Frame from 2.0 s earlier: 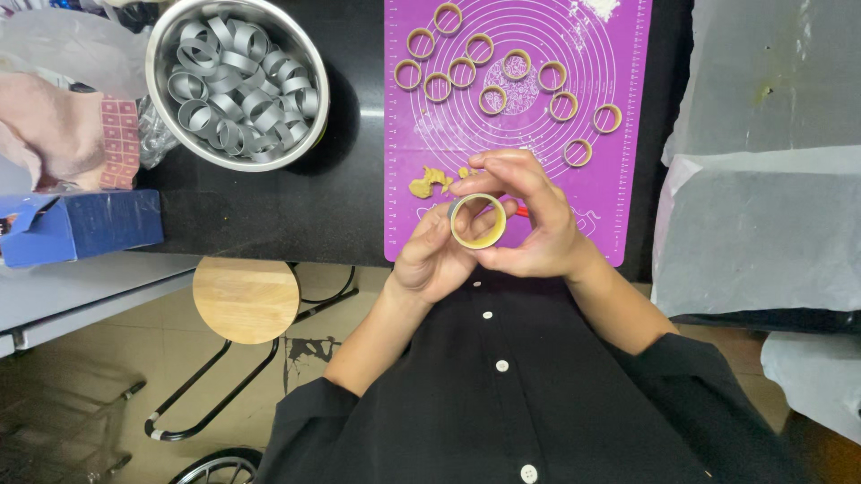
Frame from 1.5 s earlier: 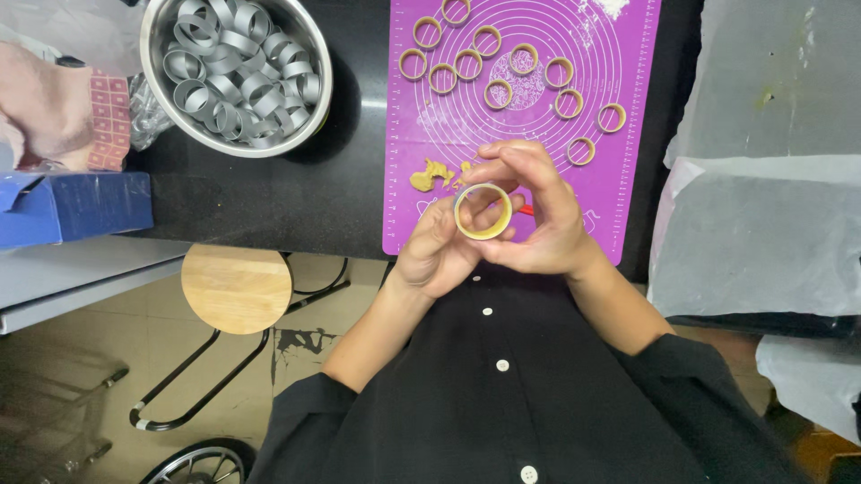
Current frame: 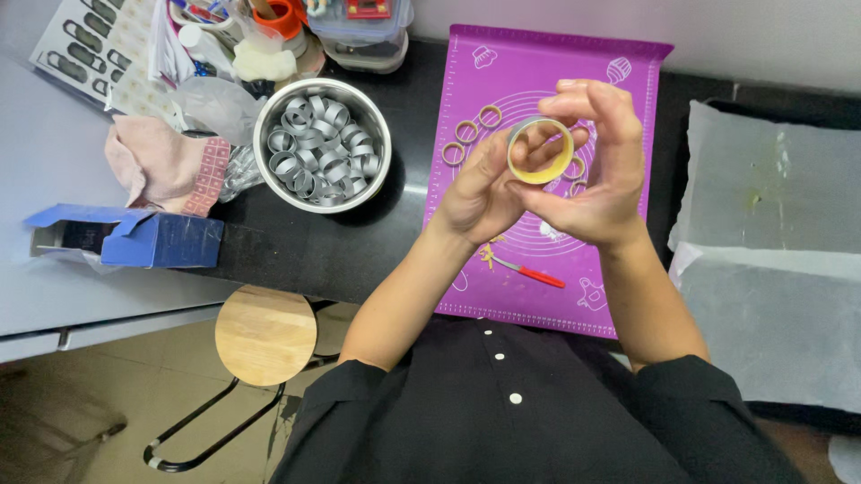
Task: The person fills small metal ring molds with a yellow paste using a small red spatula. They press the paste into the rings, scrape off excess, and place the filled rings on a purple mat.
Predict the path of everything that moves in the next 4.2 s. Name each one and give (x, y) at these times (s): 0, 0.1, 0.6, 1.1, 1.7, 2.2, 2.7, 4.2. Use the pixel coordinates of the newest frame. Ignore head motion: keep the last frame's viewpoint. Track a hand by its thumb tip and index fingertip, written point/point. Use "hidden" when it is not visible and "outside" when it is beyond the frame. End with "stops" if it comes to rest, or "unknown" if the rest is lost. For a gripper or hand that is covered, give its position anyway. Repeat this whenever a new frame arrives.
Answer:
metal ring mold lined with yellow paste: (540, 151) (537, 166) (597, 200) (614, 162) stops
small red-handled spatula: (527, 272) (527, 272) (527, 272) (527, 272) (545, 265) (554, 275) stops
bunch of yellow paste scraps: (490, 251) (490, 251) (490, 251) (490, 251) (482, 251) (476, 250) (476, 253) (478, 230)
left hand: (489, 138)/(529, 161) (476, 162)/(528, 173) (417, 259)/(430, 259) (469, 276)/(468, 247) (477, 262)/(483, 253) (450, 271)/(449, 254) (430, 272)/(426, 259) (462, 252)/(461, 234)
right hand: (516, 173)/(593, 88) (521, 186)/(578, 109) (575, 203)/(597, 182) (590, 174)/(608, 159) (538, 280)/(546, 265) (480, 263)/(480, 233) (467, 253)/(471, 246) (474, 235)/(472, 225)

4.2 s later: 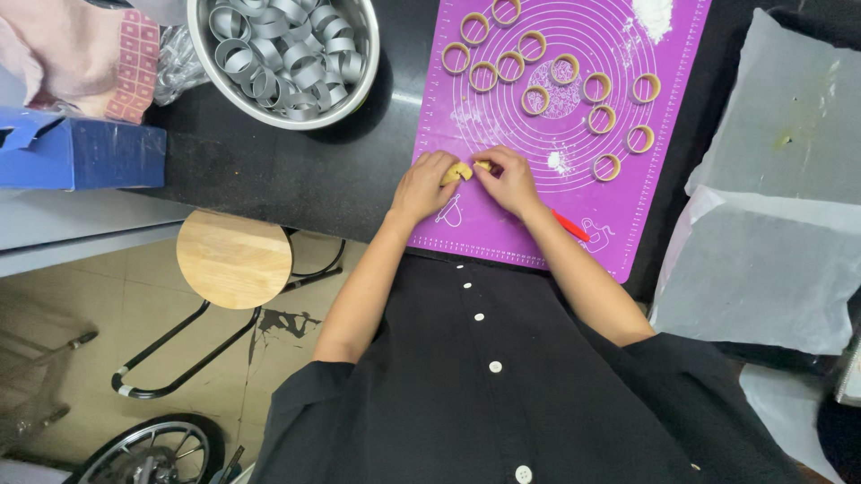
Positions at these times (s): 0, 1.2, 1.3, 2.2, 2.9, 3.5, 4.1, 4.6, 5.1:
metal ring mold: hidden hidden hidden (430, 129) (551, 214) (559, 232) stops
bunch of yellow paste scraps: (483, 165) (495, 159) (496, 173) (515, 153) (537, 205) (560, 223) (552, 230) (544, 233) (541, 233)
left hand: (456, 184)/(457, 162) (467, 173)/(466, 139) (393, 120)/(388, 95) (399, 123)/(412, 125) (561, 250)/(555, 180) (562, 271)/(564, 206) (570, 271)/(568, 203) stops
right hand: (471, 165)/(470, 153) (491, 152)/(481, 140) (497, 153)/(484, 149) (527, 147)/(515, 136) (547, 202)/(548, 174) (539, 230)/(530, 207) (543, 235)/(533, 215) (542, 211)/(536, 204) (540, 212)/(533, 208)

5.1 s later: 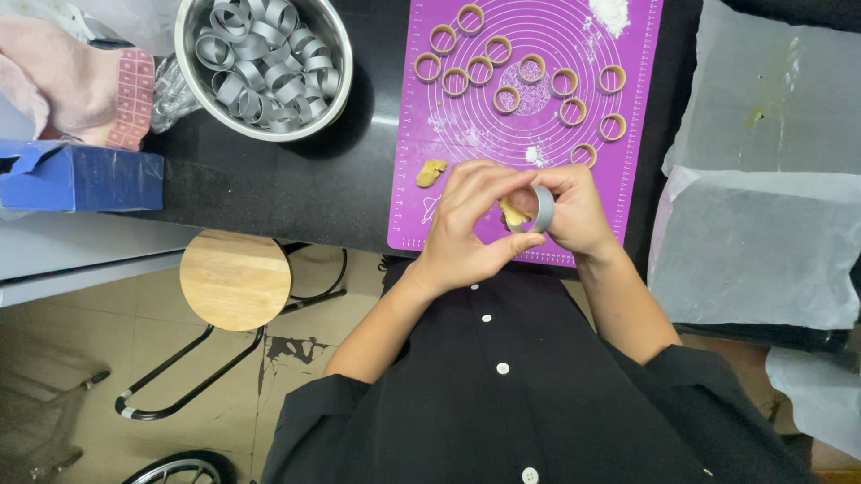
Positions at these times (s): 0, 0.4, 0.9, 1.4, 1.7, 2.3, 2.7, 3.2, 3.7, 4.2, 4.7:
metal ring mold: (529, 208) (532, 219) (484, 178) (528, 200) (534, 209) (539, 223) (538, 223) (503, 194) (544, 215) (552, 219) (547, 214)
bunch of yellow paste scraps: (513, 212) (531, 209) (492, 185) (515, 209) (519, 217) (525, 231) (525, 231) (515, 202) (527, 226) (538, 231) (534, 225)
left hand: (541, 243)/(532, 174) (538, 255)/(534, 190) (470, 178)/(483, 147) (533, 231)/(529, 169) (537, 247)/(535, 180) (543, 258)/(535, 197) (543, 256)/(535, 197) (513, 221)/(506, 167) (550, 257)/(538, 187) (550, 249)/(545, 190) (556, 249)/(543, 185)
right hand: (514, 197)/(508, 195) (513, 215)/(506, 204) (543, 173)/(541, 155) (517, 194)/(522, 168) (525, 201)/(530, 179) (521, 215)/(517, 200) (523, 212)/(520, 198) (547, 189)/(550, 174) (524, 206)/(527, 186) (532, 221)/(530, 198) (531, 211)/(530, 191)

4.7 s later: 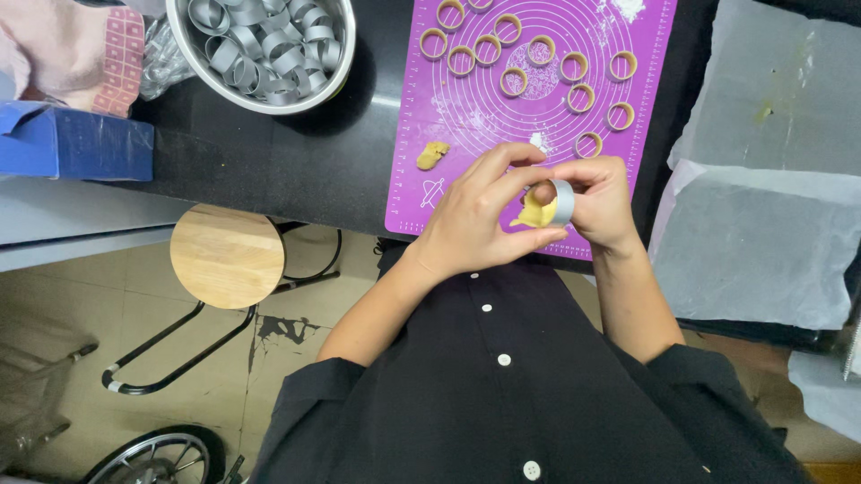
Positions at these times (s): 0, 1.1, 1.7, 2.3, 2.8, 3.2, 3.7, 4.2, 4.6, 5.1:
metal ring mold: (552, 202) (555, 202) (559, 210) (562, 214) (558, 213) (541, 204) (539, 205) (537, 201) (442, 148) (442, 160)
bunch of yellow paste scraps: (537, 212) (535, 210) (539, 220) (540, 223) (546, 212) (529, 201) (527, 203) (523, 198) (454, 147) (444, 151)
left hand: (559, 238)/(550, 171) (550, 242)/(561, 171) (552, 246)/(564, 173) (557, 251)/(568, 176) (550, 247)/(569, 176) (534, 235)/(543, 167) (528, 234)/(540, 168) (538, 228)/(533, 160) (447, 166)/(440, 124) (424, 155)/(434, 140)
right hand: (534, 198)/(534, 178) (533, 198)/(537, 177) (538, 202)/(533, 192) (539, 210)/(531, 196) (529, 215)/(526, 201) (520, 209)/(517, 197) (515, 210)/(512, 199) (515, 204)/(511, 200) (535, 197)/(540, 182) (522, 188)/(526, 188)

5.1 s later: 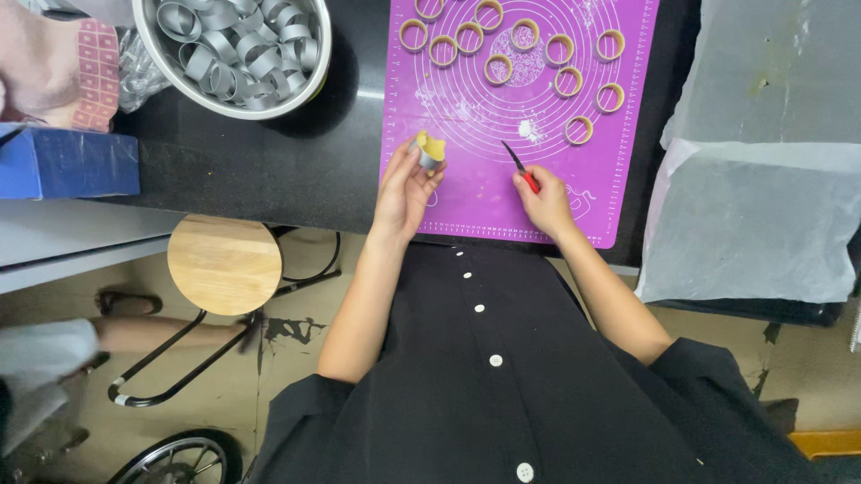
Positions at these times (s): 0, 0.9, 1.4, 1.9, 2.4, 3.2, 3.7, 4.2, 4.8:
small red-handled spatula: (525, 173) (456, 162) (463, 178) (460, 159) (483, 164) (500, 169) (499, 149) (511, 111) (513, 98)
metal ring mold: (430, 155) (361, 173) (362, 176) (367, 168) (417, 146) (447, 146) (448, 129) (472, 89) (472, 82)
bunch of yellow paste scraps: (432, 145) (360, 165) (360, 167) (367, 161) (425, 142) (456, 141) (459, 129) (483, 85) (481, 75)
left hand: (412, 151)/(422, 134) (343, 174)/(353, 160) (342, 177)/(351, 162) (348, 170)/(356, 154) (430, 171)/(404, 129) (465, 179)/(437, 122) (447, 147)/(442, 101) (476, 118)/(469, 64) (481, 109)/(466, 53)
right hand: (516, 177)/(520, 176) (443, 162)/(432, 136) (444, 161)/(427, 135) (450, 165)/(448, 136) (496, 177)/(472, 158) (509, 181)/(497, 155) (514, 167)/(500, 143) (520, 128)/(507, 103) (521, 105)/(510, 88)

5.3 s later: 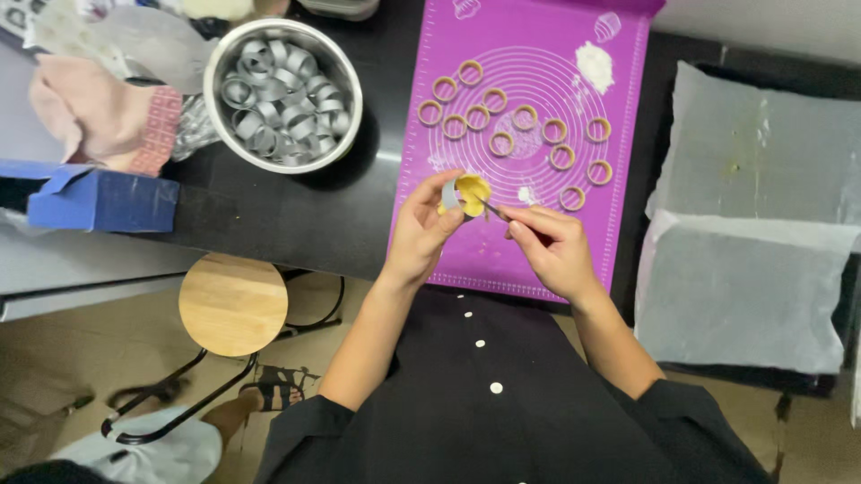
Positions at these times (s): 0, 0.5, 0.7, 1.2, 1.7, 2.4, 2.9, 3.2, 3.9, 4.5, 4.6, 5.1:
small red-handled spatula: (503, 216) (515, 228) (511, 231) (504, 242) (533, 227) (529, 213) (528, 219) (537, 209) (498, 244) stops
metal ring mold: (461, 195) (465, 207) (465, 211) (466, 216) (467, 205) (485, 220) (485, 244) (466, 210) (457, 217) (461, 216) (463, 218) (467, 220)
bunch of yellow paste scraps: (472, 195) (479, 212) (477, 219) (467, 229) (469, 216) (495, 218) (494, 249) (477, 209) (468, 213) (470, 215) stops
left hand: (464, 213)/(462, 171) (460, 221)/(473, 187) (453, 217)/(473, 193) (444, 214)/(468, 189) (444, 207)/(474, 190) (491, 247)/(478, 198) (475, 239)/(489, 236) (459, 218)/(458, 188) (464, 243)/(448, 196) (462, 239)/(450, 195) (467, 245)/(454, 196) (457, 228)/(463, 196)
right hand: (513, 226)/(503, 208) (519, 237)/(509, 218) (518, 241)/(510, 223) (512, 246)/(495, 207) (506, 240)/(507, 197) (492, 224)/(491, 202) (493, 237)/(485, 218) (532, 208)/(509, 180) (502, 250)/(486, 232) (504, 248)/(488, 235) (506, 246)/(489, 233) (508, 247)/(493, 229)

